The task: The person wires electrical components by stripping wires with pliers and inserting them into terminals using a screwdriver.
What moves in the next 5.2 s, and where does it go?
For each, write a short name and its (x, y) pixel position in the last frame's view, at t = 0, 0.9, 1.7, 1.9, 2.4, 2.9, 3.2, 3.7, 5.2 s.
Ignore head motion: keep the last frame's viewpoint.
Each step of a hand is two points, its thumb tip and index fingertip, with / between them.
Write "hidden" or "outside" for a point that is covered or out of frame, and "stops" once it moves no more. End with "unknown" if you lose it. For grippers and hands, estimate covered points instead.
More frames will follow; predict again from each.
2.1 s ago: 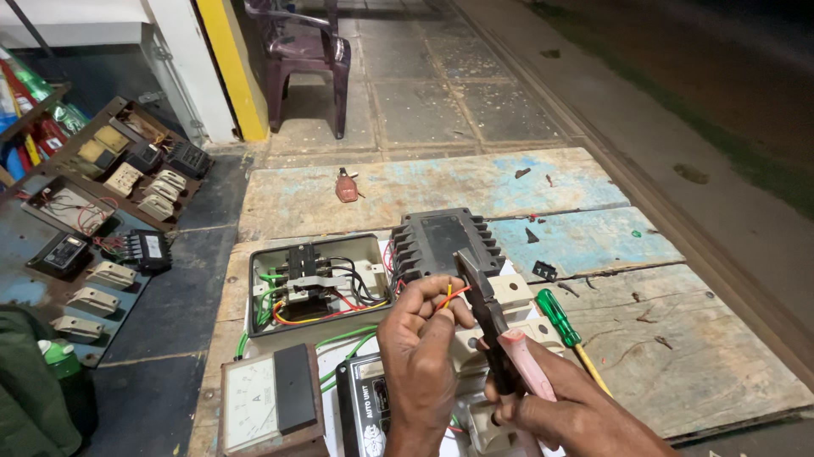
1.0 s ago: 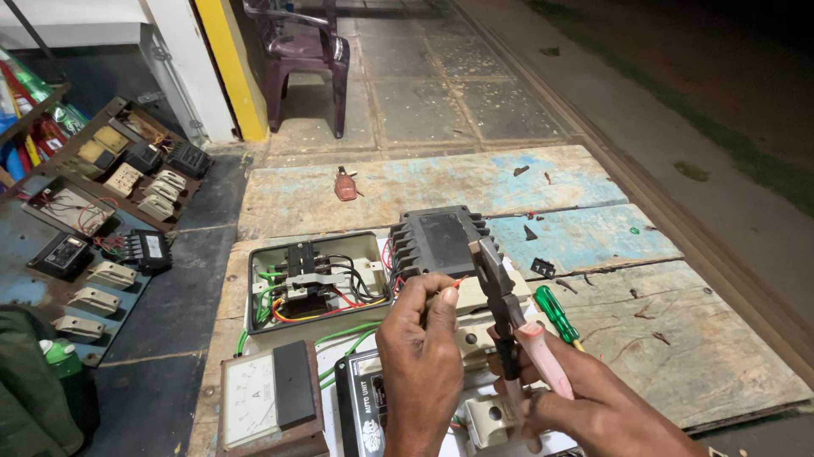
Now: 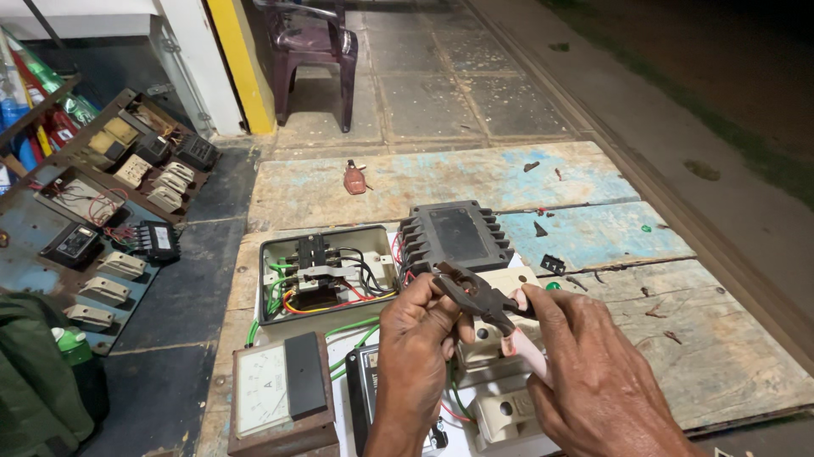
pink-handled pliers: (511, 328) (509, 334) (517, 340) (504, 299) (596, 306) (604, 323) (652, 298) (596, 280) (473, 299)
red and yellow wire pair: (445, 292) hidden (456, 291) (459, 292) (459, 273) (460, 253) (459, 253) (447, 252) (428, 249)
left hand: (457, 289)/(473, 296) (459, 312)/(462, 304) (439, 276)/(453, 299) (443, 246)/(453, 283) (463, 234)/(450, 265) (435, 233)/(446, 252) (454, 265)/(454, 265) (444, 265)/(442, 253) (422, 255)/(427, 249)
right hand: (541, 377)/(536, 287) (537, 434)/(535, 394) (465, 278)/(456, 266) (471, 305)/(460, 292) (440, 305)/(473, 296) (639, 222)/(607, 251) (685, 233)/(645, 238) (595, 287)/(551, 265) (482, 357)/(473, 350)

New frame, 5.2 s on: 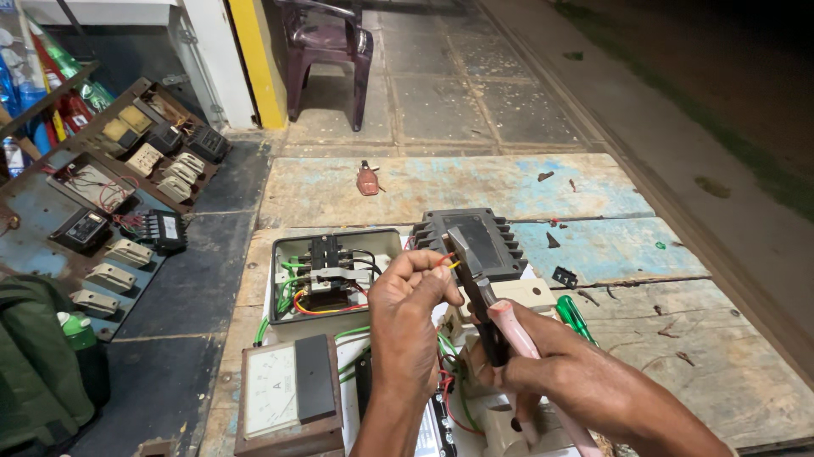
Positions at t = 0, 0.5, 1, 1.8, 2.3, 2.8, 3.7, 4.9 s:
pink-handled pliers: (493, 317) (486, 314) (490, 317) (482, 314) (484, 282) (686, 343) (647, 368) (653, 338)
red and yellow wire pair: (449, 263) (439, 274) hidden hidden (438, 220) (461, 229) (484, 288) (478, 297)
left hand: (443, 268)/(448, 263) (440, 275)/(446, 268) (436, 279)/(444, 281) (442, 272)/(438, 275) (438, 240)/(457, 241) (476, 225)/(461, 263) (495, 300)/(492, 309) (493, 307)/(488, 314)
right hand: (501, 379)/(490, 370) (496, 346)/(492, 283) (511, 356)/(497, 274) (469, 342)/(459, 310) (448, 274)/(457, 257) (470, 299)/(481, 274) (598, 290)/(610, 288) (536, 305)/(524, 310)

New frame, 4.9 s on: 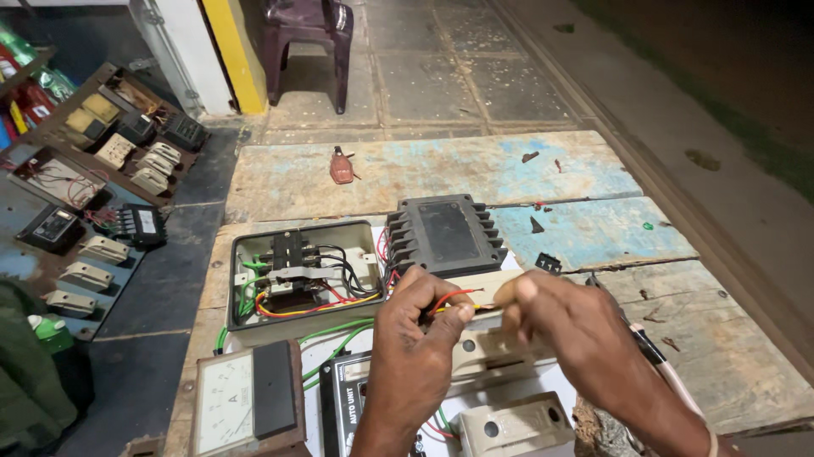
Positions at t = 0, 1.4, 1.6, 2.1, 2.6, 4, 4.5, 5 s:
red and yellow wire pair: (453, 298) (455, 306) (457, 305) (457, 307) (463, 310) (497, 327) stops
left hand: (469, 310)/(463, 317) (470, 317)/(462, 321) (469, 317)/(464, 323) (469, 318)/(461, 325) (475, 324)/(469, 332) (485, 331)/(489, 328) stops
right hand: (515, 306)/(504, 310) (516, 296)/(496, 323) (497, 327)/(504, 295) (499, 326)/(487, 332) (497, 322)/(501, 328) (521, 336)/(524, 313) (534, 318)/(516, 341) (517, 326)/(502, 341)

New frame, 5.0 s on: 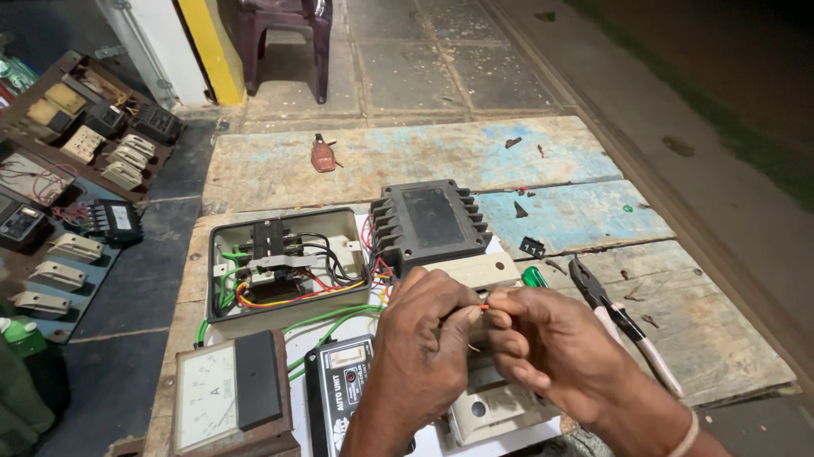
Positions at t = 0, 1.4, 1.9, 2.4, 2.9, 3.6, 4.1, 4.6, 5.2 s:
pink-handled pliers: (617, 317) (617, 317) (609, 317) (647, 300) (592, 363) (580, 373) (597, 379) (573, 372) (595, 418)
red and yellow wire pair: (482, 307) (489, 318) (494, 318) (489, 320) (482, 331) (472, 348) (476, 342) (480, 336) (488, 340)
left hand: (468, 311)/(469, 313) (478, 322)/(480, 324) (487, 320)/(486, 318) (485, 322)/(482, 321) (461, 336)/(474, 332) (452, 348)/(476, 340) (457, 340)/(468, 327) (461, 340)/(476, 334) (461, 343)/(477, 331)
right hand: (501, 306)/(486, 322) (508, 315)/(508, 346) (593, 338)/(625, 315) (647, 292)/(608, 293) (611, 407)/(594, 337) (600, 428)/(588, 364) (603, 431)/(583, 368) (609, 422)/(600, 329) (617, 433)/(562, 408)

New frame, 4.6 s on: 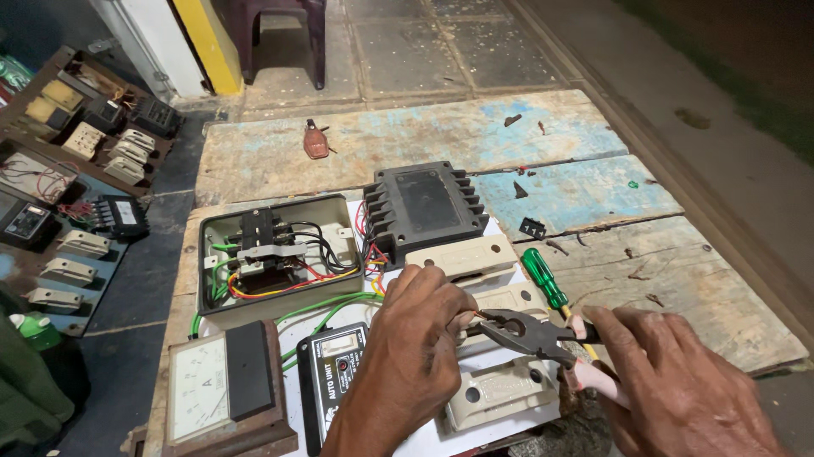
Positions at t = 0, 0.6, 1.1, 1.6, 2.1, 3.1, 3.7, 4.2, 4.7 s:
pink-handled pliers: (575, 353) (596, 398) (572, 365) (584, 396) (595, 382) (576, 366) (601, 390) (566, 361) (566, 401)
red and yellow wire pair: (473, 319) (480, 322) (476, 323) (477, 323) (457, 309) (454, 319) (453, 309) stops
left hand: (454, 323)/(468, 316) (453, 326)/(469, 314) (447, 327)/(466, 319) (469, 320)/(468, 319) (449, 325)/(458, 316) (460, 334)/(460, 331) (446, 322)/(455, 322) stops
right hand: (614, 402)/(603, 309) (619, 413)/(564, 389) (592, 414)/(591, 316) (627, 437)/(567, 409) (616, 410)/(596, 356) (604, 406)/(598, 333) (611, 428)/(567, 378) (594, 415)/(594, 323) (601, 431)/(552, 402)

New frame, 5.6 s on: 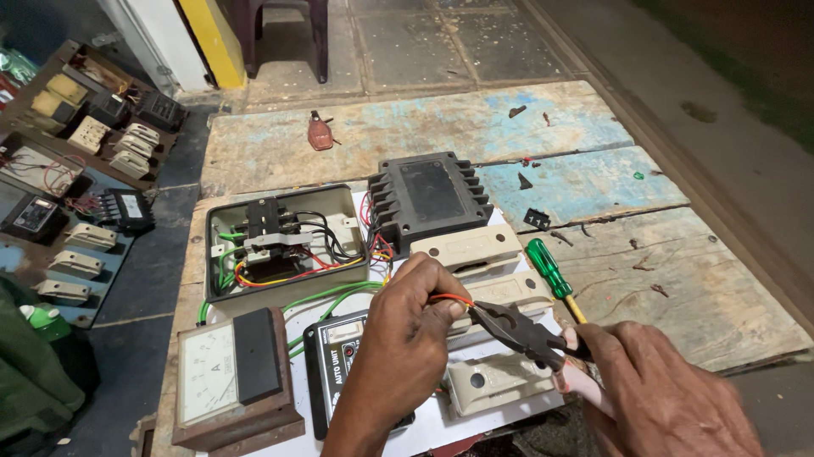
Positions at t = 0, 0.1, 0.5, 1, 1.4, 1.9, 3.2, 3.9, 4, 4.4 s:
pink-handled pliers: (562, 358) (561, 380) (590, 379) (559, 363) (561, 381) (608, 374) (652, 306) (648, 315) stops
red and yellow wire pair: (453, 298) (451, 297) (449, 292) (453, 298) (451, 300) (456, 293) (477, 321) (429, 319) (427, 324) (443, 337)
green-handled screwdriver: (563, 291) (563, 291) (563, 291) (563, 291) (563, 291) (563, 291) (563, 291) (564, 288) (568, 290) (629, 260)
left hand: (451, 311)/(455, 310) (449, 312)/(453, 308) (450, 304)/(451, 304) (453, 310)/(455, 310) (443, 316)/(451, 309) (461, 302)/(459, 305) (459, 330)/(474, 319) (405, 308)/(411, 305) (402, 314)/(403, 310) (401, 345)/(407, 327)
right hand: (590, 409)/(591, 338) (590, 435)/(586, 364) (620, 423)/(560, 371) (585, 413)/(584, 322) (593, 433)/(563, 384) (610, 417)/(580, 375) (636, 334)/(645, 300) (566, 304)/(581, 296) (570, 304)/(583, 302) (625, 276)/(610, 261)

